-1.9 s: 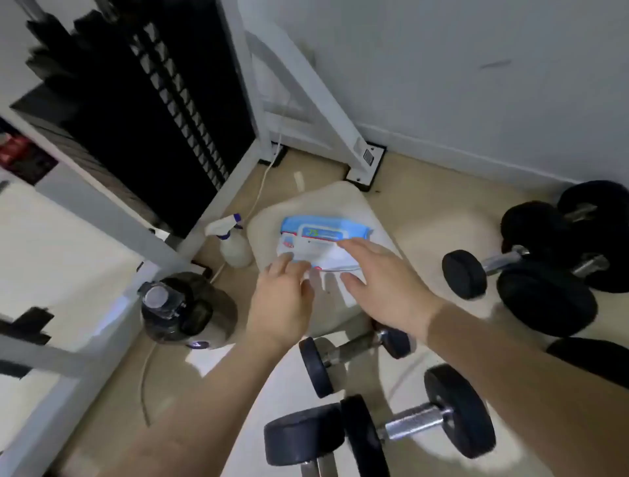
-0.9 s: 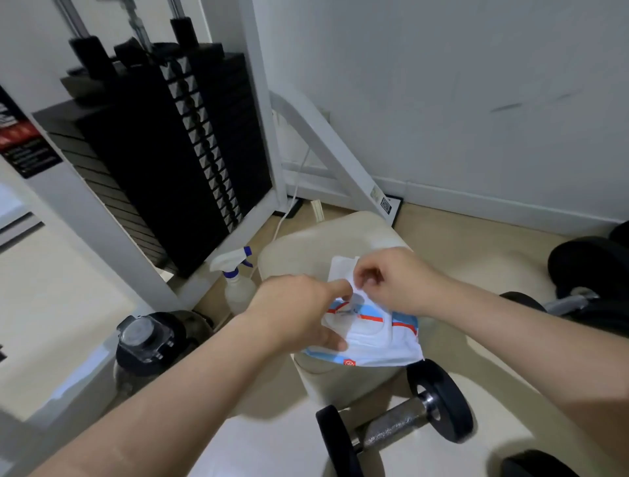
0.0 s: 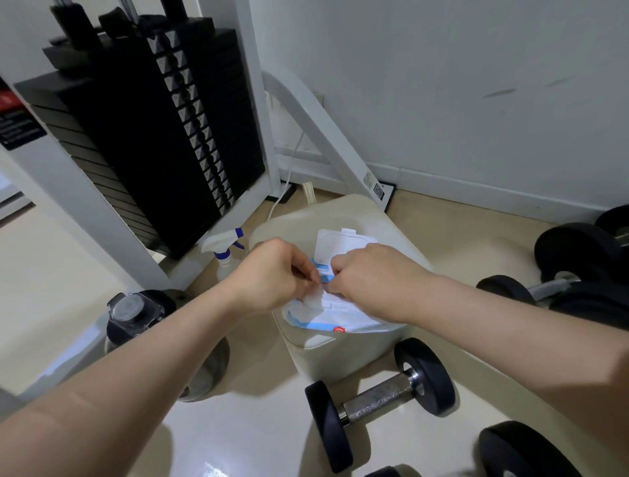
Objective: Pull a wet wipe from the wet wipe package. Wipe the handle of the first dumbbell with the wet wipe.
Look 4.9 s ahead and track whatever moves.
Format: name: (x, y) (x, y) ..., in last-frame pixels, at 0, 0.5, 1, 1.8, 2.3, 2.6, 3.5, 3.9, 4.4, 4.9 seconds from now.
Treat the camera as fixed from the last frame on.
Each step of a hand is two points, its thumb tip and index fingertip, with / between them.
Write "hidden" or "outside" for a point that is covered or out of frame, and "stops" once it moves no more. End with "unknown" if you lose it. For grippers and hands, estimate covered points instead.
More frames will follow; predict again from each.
blue and white wet wipe package: (342, 303) (344, 303) (354, 292) (335, 261) (342, 255) (338, 244) (342, 254) stops
white wet wipe: hidden hidden (335, 250) (314, 276) (301, 292) (306, 258) (335, 216) (322, 228) (385, 207) (597, 389)
left hand: (311, 289)/(318, 289) (314, 288)/(327, 284) (325, 238)/(329, 255) (328, 281)/(355, 251) (316, 286)/(327, 282) (312, 255)/(313, 246) (320, 219)/(329, 227) (309, 205)/(319, 211) (359, 172)/(364, 187) (598, 311)/(595, 328)
right hand: (350, 285)/(338, 292) (345, 285)/(350, 286) (342, 289)/(345, 255) (351, 266)/(336, 230) (352, 291)/(341, 246) (339, 239)/(335, 229) (335, 194)/(339, 215) (327, 208)/(322, 211) (411, 193)/(389, 200) outside

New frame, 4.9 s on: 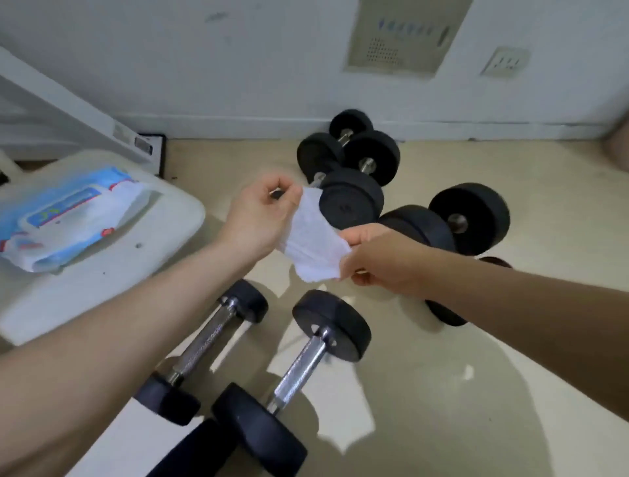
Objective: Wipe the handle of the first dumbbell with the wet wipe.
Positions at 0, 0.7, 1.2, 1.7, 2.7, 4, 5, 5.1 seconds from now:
white wet wipe: (313, 239) (236, 402) outside outside outside outside outside outside
black dumbbell with chrome handle: (182, 462) (182, 462) (182, 462) outside outside outside outside outside
left hand: (298, 185)/(300, 198) (153, 443)/(163, 440) outside outside outside outside outside outside
right hand: (345, 277)/(345, 267) (255, 363)/(264, 372) outside outside outside outside outside outside

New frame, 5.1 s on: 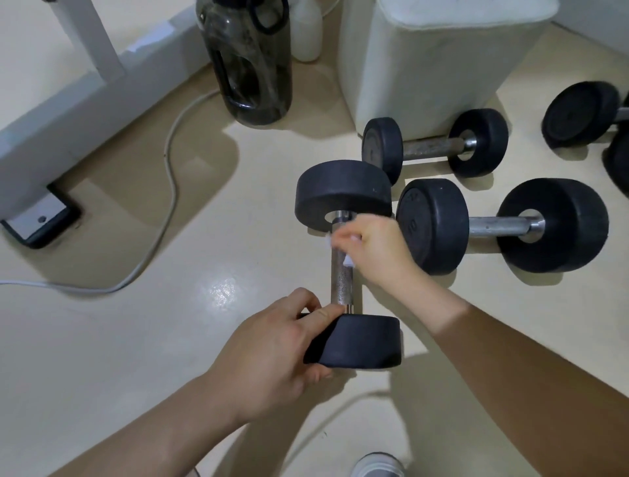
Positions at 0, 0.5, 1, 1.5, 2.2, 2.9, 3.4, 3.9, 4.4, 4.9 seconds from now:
white wet wipe: (345, 251) (326, 258) (302, 288) (275, 234) (259, 248) (215, 223) (191, 282) (182, 231) (159, 250) (153, 253)
black dumbbell with chrome handle: (342, 266) (317, 264) (295, 261) (264, 266) (236, 265) (176, 245) (140, 246) (117, 249) (153, 259) (115, 254)
left hand: (330, 371)/(347, 306) (281, 369)/(296, 321) (265, 374)/(291, 317) (210, 357)/(224, 324) (192, 367)/(220, 326) (166, 355)/(189, 300) (122, 360)/(131, 293) (102, 350)/(110, 301) (111, 264)/(132, 256) (82, 310)/(109, 282)
right hand: (334, 241)/(331, 246) (316, 253)/(314, 255) (281, 277)/(286, 278) (261, 234)/(262, 240) (239, 246)/(243, 247) (211, 220)/(204, 221) (193, 272)/(177, 271) (190, 229)/(176, 231) (164, 240)/(154, 243) (154, 247)/(145, 243)

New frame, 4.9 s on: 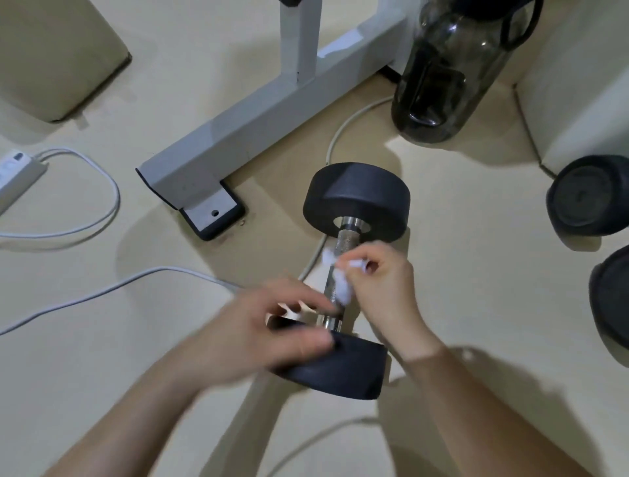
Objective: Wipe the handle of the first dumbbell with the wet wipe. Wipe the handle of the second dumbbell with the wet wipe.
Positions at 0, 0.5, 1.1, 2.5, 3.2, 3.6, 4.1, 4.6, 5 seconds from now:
white wet wipe: (342, 273) (359, 251) (372, 271) (421, 260) outside outside outside outside outside
black dumbbell with chrome handle: (339, 278) (339, 276) (357, 282) (370, 283) stops
black dumbbell with chrome handle: (619, 300) (619, 300) (619, 300) (619, 300) (619, 300) (619, 300) (619, 300) (619, 300) outside
left hand: (337, 345)/(341, 310) (362, 404)/(352, 331) (348, 413)/(358, 354) (415, 257)/(418, 255) outside unknown
right hand: (341, 267)/(338, 262) (365, 250)/(358, 241) (366, 268)/(361, 274) (435, 255)/(424, 245) outside unknown

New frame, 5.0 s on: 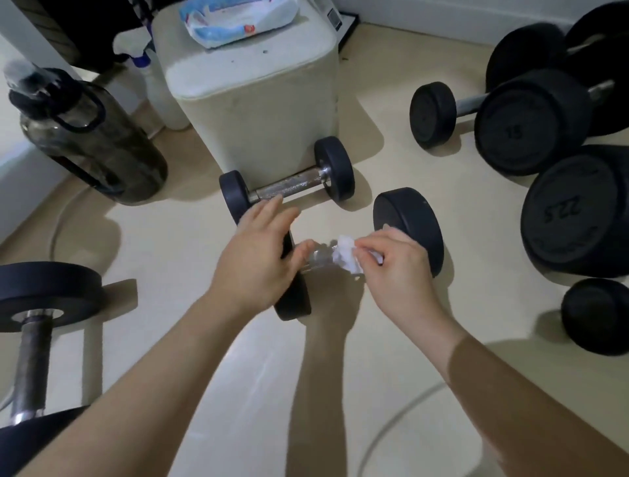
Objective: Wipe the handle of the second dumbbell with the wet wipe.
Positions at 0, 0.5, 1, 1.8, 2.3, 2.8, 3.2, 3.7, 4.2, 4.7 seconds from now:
white wet wipe: (348, 255) hidden hidden hidden hidden hidden hidden (362, 340) (396, 359) hidden
black dumbbell with chrome handle: (339, 256) (353, 263) (354, 270) (359, 294) (362, 310) (369, 324) (373, 333) (375, 327) (384, 361) (393, 388)
left hand: (314, 244)/(299, 223) (306, 325)/(298, 247) (307, 332)/(301, 259) (306, 330)/(299, 276) (323, 373)/(297, 281) (323, 372)/(304, 310) (327, 409)/(302, 300) (327, 389)/(317, 294) (345, 459)/(314, 319) outside/(322, 353)
right hand: (361, 248)/(355, 247) (324, 283)/(323, 290) (339, 295)/(332, 291) (352, 312)/(340, 304) (383, 315)/(368, 307) (355, 343)/(342, 338) (393, 344)/(375, 336) (364, 353)/(359, 345) (402, 359)/(393, 351) (382, 401)/(369, 392)

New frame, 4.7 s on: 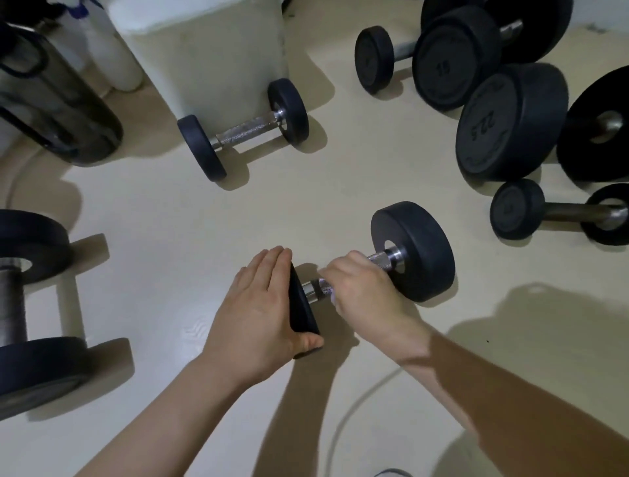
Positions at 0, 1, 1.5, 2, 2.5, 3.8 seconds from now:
white wet wipe: hidden hidden (384, 307) (400, 294) (396, 271) hidden
black dumbbell with chrome handle: (352, 275) (366, 310) (368, 303) (362, 304) (355, 292) (338, 257)
left hand: (324, 344)/(288, 249) (345, 380)/(309, 273) (345, 344)/(337, 274) (391, 289)/(393, 296) (394, 267)/(394, 279) (355, 264)/(367, 259)
right hand: (345, 291)/(333, 286) (379, 314)/(367, 313) (402, 294)/(384, 287) (427, 303)/(413, 282) (430, 266)/(440, 239) (358, 276)/(360, 253)

